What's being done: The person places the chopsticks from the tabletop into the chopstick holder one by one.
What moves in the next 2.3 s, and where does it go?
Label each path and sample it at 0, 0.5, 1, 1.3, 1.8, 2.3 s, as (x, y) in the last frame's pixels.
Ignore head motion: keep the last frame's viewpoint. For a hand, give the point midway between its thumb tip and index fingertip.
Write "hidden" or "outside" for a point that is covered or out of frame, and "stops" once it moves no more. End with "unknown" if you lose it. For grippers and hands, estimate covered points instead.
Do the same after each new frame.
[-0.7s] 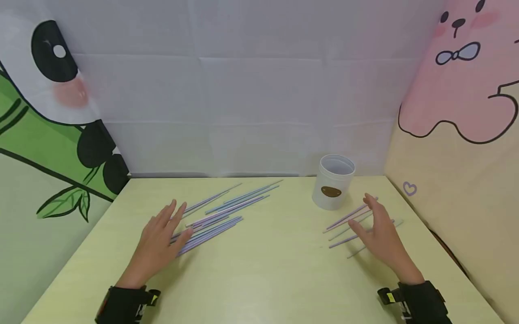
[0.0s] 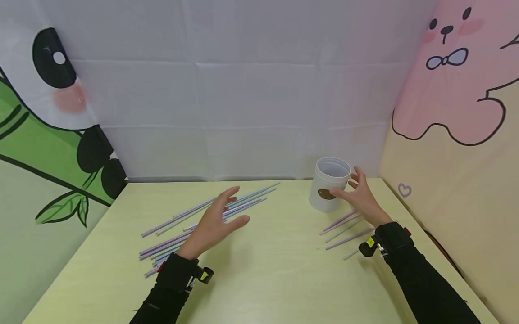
white cylindrical chopstick holder: (329, 185) (329, 185) (316, 190) (301, 197) (283, 210) (272, 221)
left hand: (237, 202) (240, 203) (240, 205) (242, 206) (249, 208) (258, 211)
right hand: (337, 178) (326, 181) (313, 187) (298, 195) (279, 207) (269, 217)

